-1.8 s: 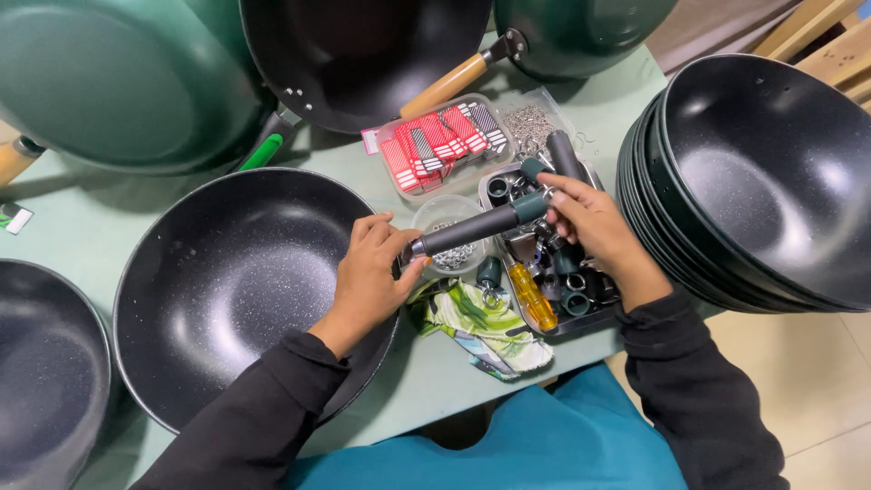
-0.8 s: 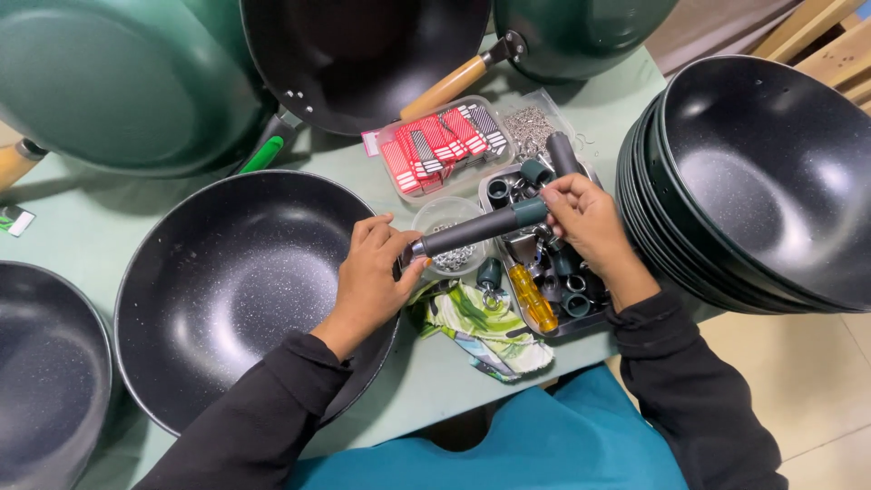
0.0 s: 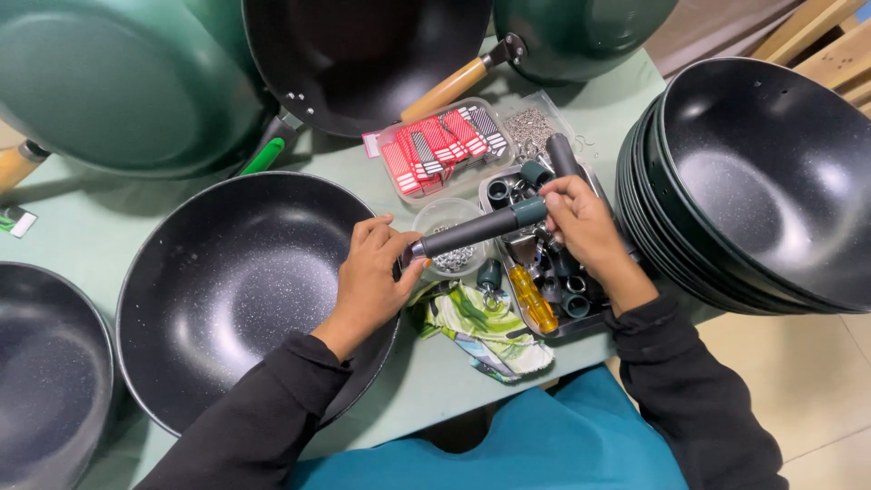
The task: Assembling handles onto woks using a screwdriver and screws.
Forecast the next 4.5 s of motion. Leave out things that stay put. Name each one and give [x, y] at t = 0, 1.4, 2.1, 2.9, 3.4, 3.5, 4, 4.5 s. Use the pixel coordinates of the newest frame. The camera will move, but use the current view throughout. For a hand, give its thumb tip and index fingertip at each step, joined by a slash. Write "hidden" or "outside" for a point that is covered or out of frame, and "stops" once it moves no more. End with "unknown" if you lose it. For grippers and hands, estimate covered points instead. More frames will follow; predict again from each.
right hand: [551, 196]/[543, 191] [555, 206]/[544, 192] [553, 217]/[546, 196] [554, 212]/[543, 203] [552, 215]/[549, 189] [554, 213]/[550, 189] [553, 217]/[547, 191] [547, 199]/[546, 193]

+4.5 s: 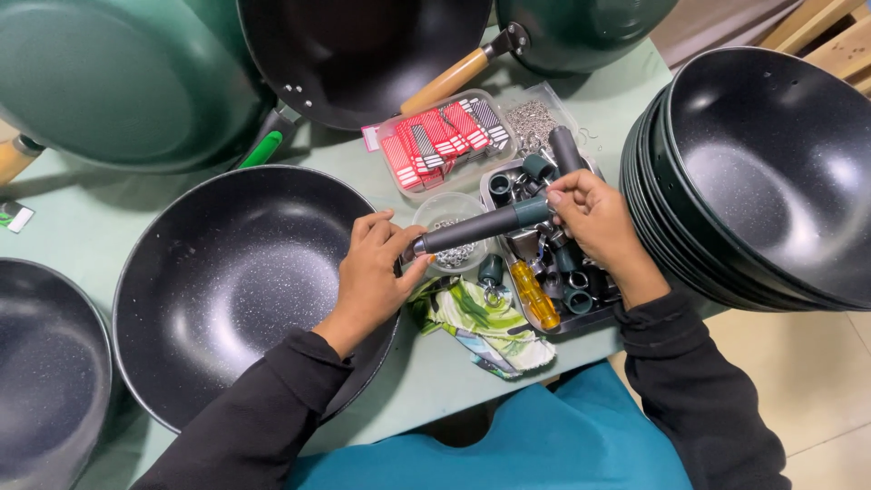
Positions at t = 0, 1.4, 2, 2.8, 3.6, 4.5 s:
right hand: [550, 193]/[549, 186] [554, 204]/[551, 181] [551, 203]/[546, 187] [551, 195]/[552, 220] [554, 192]/[546, 191] [549, 207]/[543, 191]

